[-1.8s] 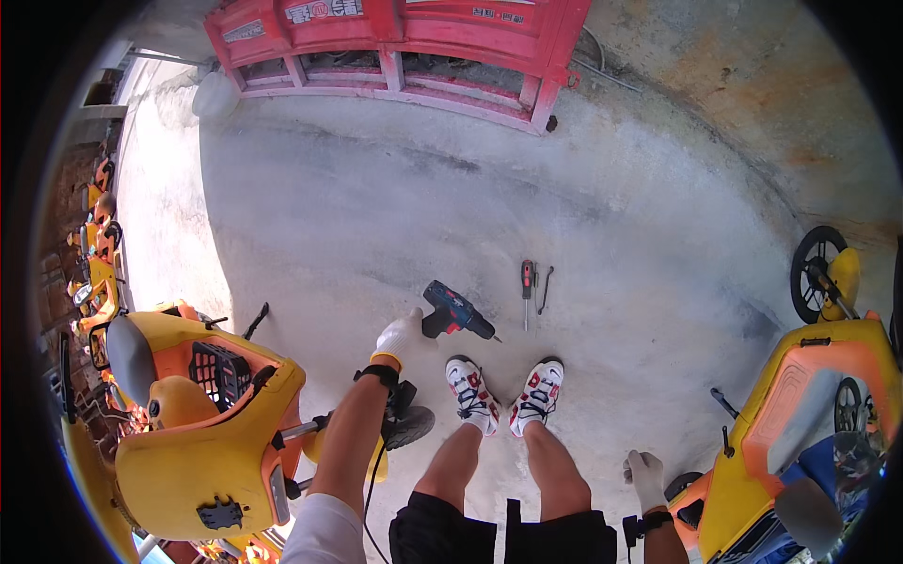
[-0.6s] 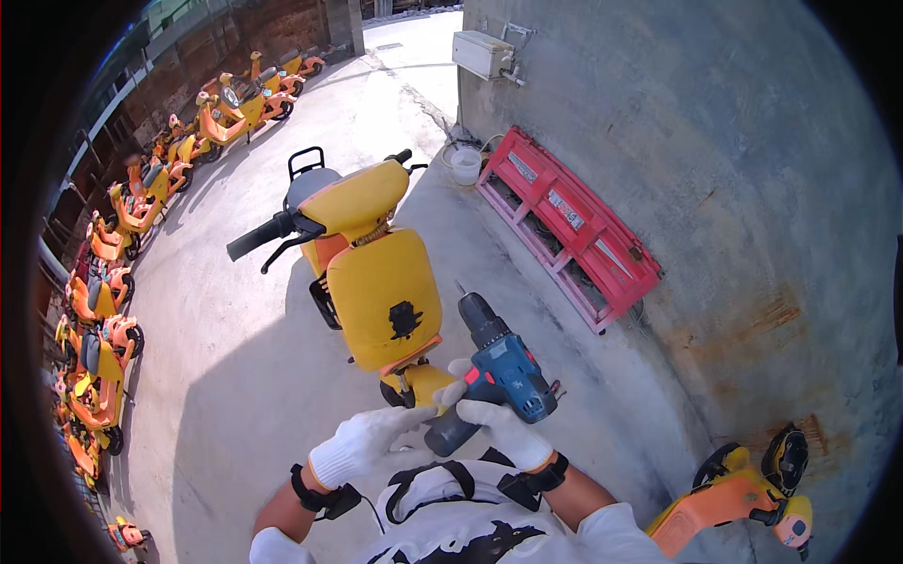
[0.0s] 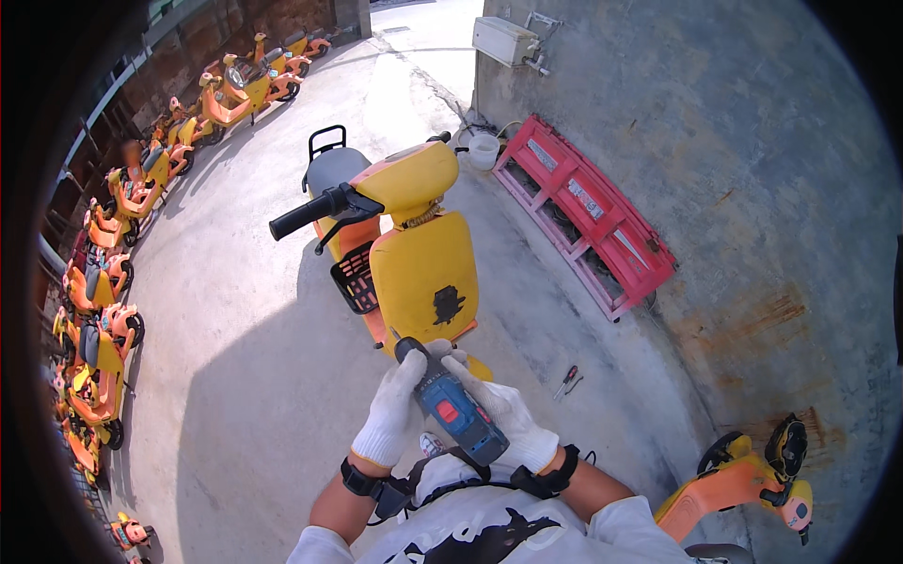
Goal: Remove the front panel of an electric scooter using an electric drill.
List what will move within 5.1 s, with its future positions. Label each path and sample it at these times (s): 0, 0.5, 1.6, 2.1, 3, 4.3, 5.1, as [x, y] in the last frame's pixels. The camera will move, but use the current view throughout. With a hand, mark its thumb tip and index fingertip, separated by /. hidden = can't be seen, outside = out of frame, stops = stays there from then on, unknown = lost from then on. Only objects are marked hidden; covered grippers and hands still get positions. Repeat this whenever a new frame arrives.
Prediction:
blue and black cordless drill: [451, 405] [457, 390] [481, 406] [485, 406] [525, 356] [465, 379] [477, 359]
left hand: [411, 354]/[440, 351] [415, 342]/[437, 351] [456, 355]/[461, 359] [447, 376]/[460, 371] [479, 294]/[490, 293] [442, 399]/[434, 367] [490, 358]/[470, 362]
right hand: [451, 418]/[453, 357] [445, 414]/[459, 379] [456, 445]/[454, 425] [462, 437]/[465, 418] [514, 364]/[501, 350] [489, 366]/[461, 366] [482, 322]/[471, 331]

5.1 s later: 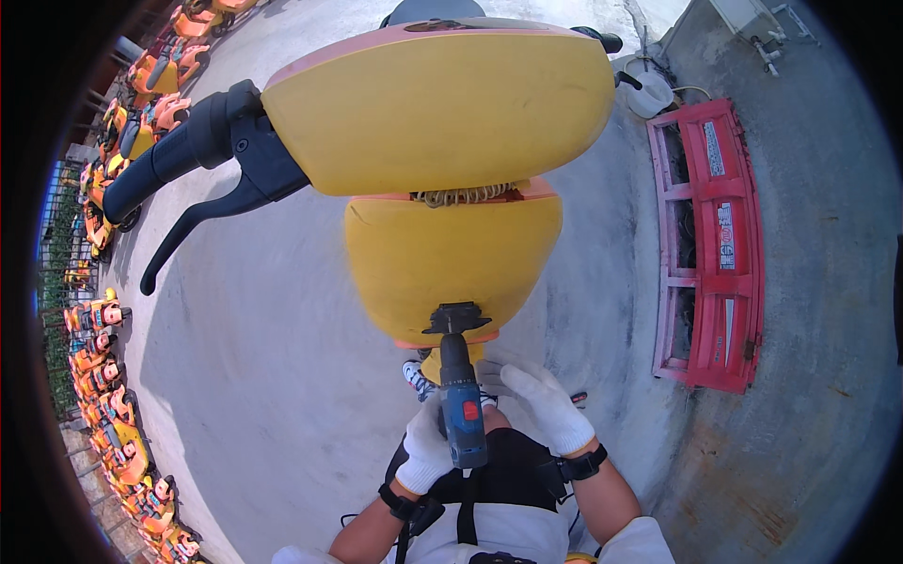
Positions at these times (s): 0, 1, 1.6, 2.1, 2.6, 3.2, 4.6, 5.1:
blue and black cordless drill: [461, 402] [459, 413] [475, 413] [498, 409] [503, 397] [473, 422] stops
left hand: [474, 417]/[453, 395] [463, 413]/[450, 400] [482, 408]/[467, 387] [488, 406]/[519, 391] [510, 407]/[501, 386] [472, 414]/[482, 408] [480, 411]/[466, 403] [473, 414]/[462, 396]
right hand: [487, 390]/[472, 374] [432, 342]/[435, 358] [436, 342]/[440, 350] [462, 343]/[465, 348] [473, 326]/[471, 338] [436, 350]/[443, 356] [451, 348]/[451, 354] [453, 353]/[454, 359]

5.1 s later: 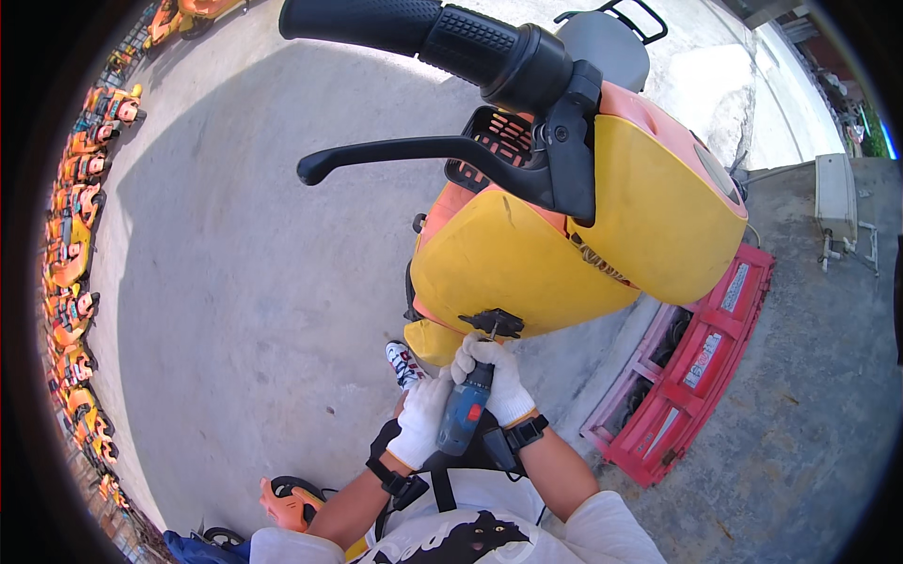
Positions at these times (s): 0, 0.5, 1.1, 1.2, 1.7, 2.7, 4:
left hand: [457, 400]/[456, 381] [462, 400]/[454, 385] [459, 400]/[460, 386] [452, 398]/[452, 381] [456, 398]/[460, 382] [470, 403]/[469, 383] [466, 392]/[475, 383]

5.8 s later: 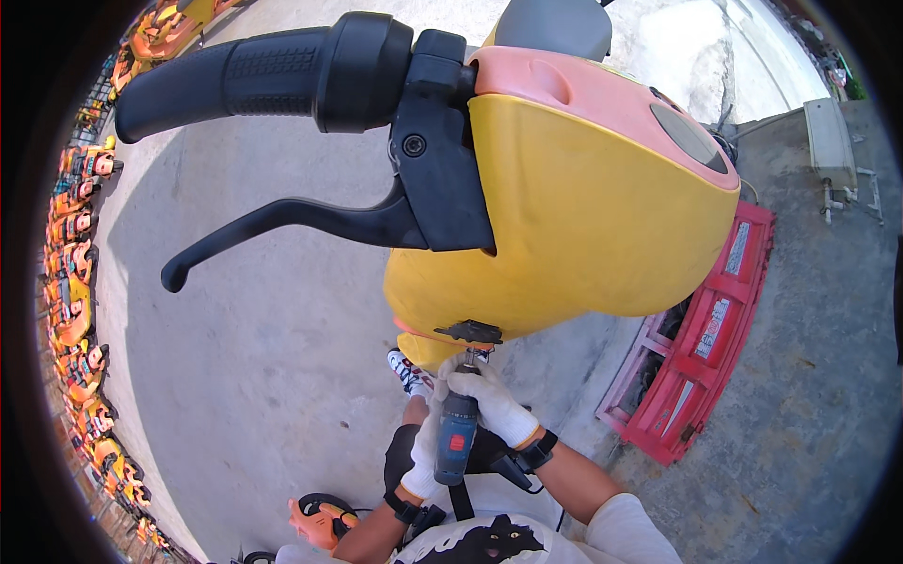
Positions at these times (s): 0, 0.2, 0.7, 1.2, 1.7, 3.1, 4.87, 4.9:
left hand: [452, 423]/[452, 409] [454, 405]/[449, 390] [461, 411]/[450, 395] [449, 414]/[441, 396] [457, 416]/[447, 395] [431, 417]/[432, 401] [451, 417]/[447, 402] [450, 417]/[446, 402]
right hand: [449, 376]/[449, 376] [452, 362]/[452, 365] [455, 359]/[454, 366] [455, 354]/[457, 363] [453, 355]/[454, 367] [451, 355]/[454, 364] stops

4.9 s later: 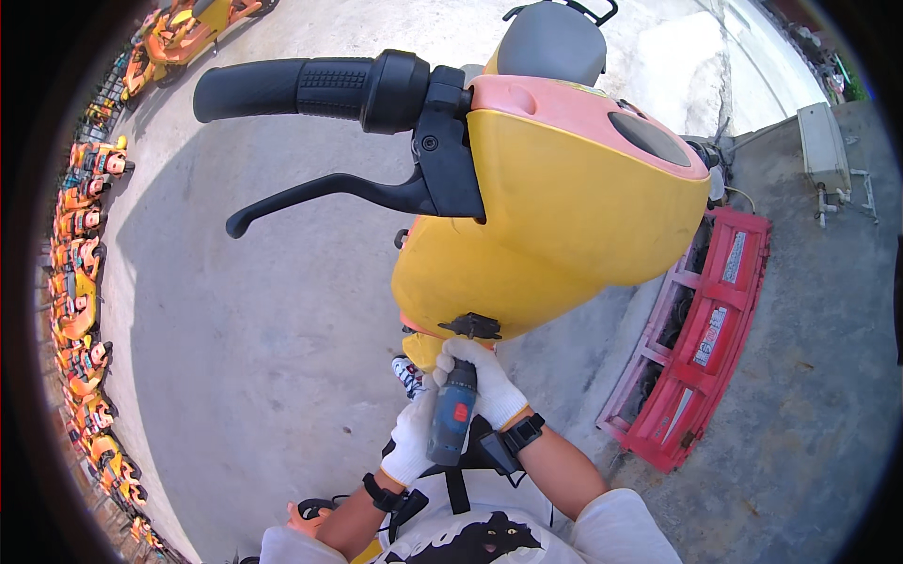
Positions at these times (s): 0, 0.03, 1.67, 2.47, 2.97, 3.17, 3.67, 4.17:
blue and black cordless drill: [453, 412] [451, 412] [328, 436] [288, 453] [280, 435] [269, 433] [245, 400] [251, 399]
left hand: [449, 413]/[444, 398] [448, 413]/[443, 399] [325, 445]/[332, 440] [293, 440]/[289, 430] [274, 424]/[273, 414] [258, 422]/[258, 411] [233, 408]/[234, 398] [225, 418]/[225, 408]
right hand: [452, 344]/[451, 352] [450, 345]/[451, 353] [477, 308]/[458, 322] [483, 289]/[462, 301] [475, 285]/[468, 297] [459, 276]/[431, 288] [466, 278]/[440, 285] [463, 275]/[438, 277]

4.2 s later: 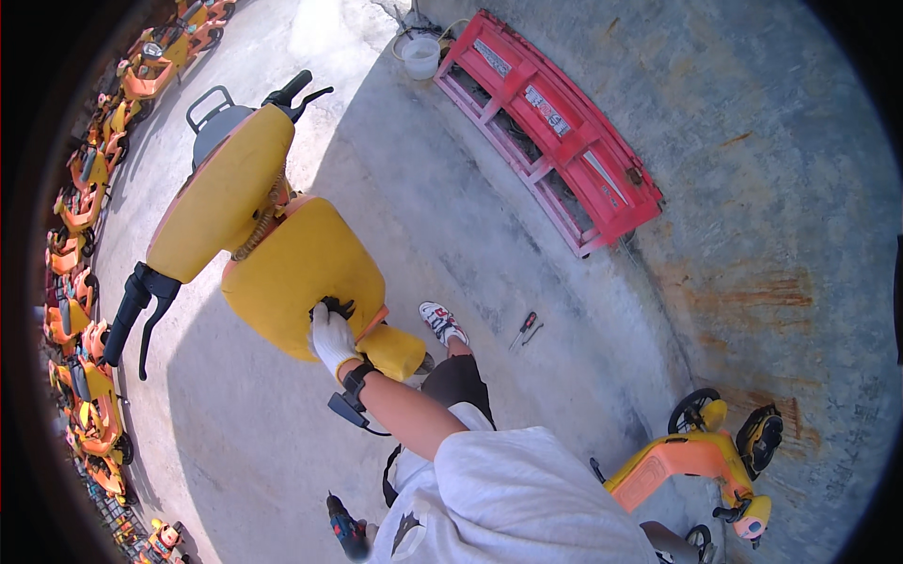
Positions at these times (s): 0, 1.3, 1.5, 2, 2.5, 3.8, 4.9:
blue and black cordless drill: [346, 527] [381, 534] [375, 530] [378, 521] [382, 511] [427, 517] [424, 530]
left hand: [346, 556]/[341, 551] [396, 559]/[392, 557] [394, 547]/[391, 545] [385, 479]/[383, 477] [419, 493]/[419, 492] [443, 512]/[447, 511] [442, 519]/[434, 520]
right hand: [310, 309]/[311, 328] [320, 309]/[323, 318] [317, 307]/[323, 319] [326, 304]/[327, 310] [334, 292]/[336, 303] [328, 304]/[343, 293] [323, 296]/[330, 324]

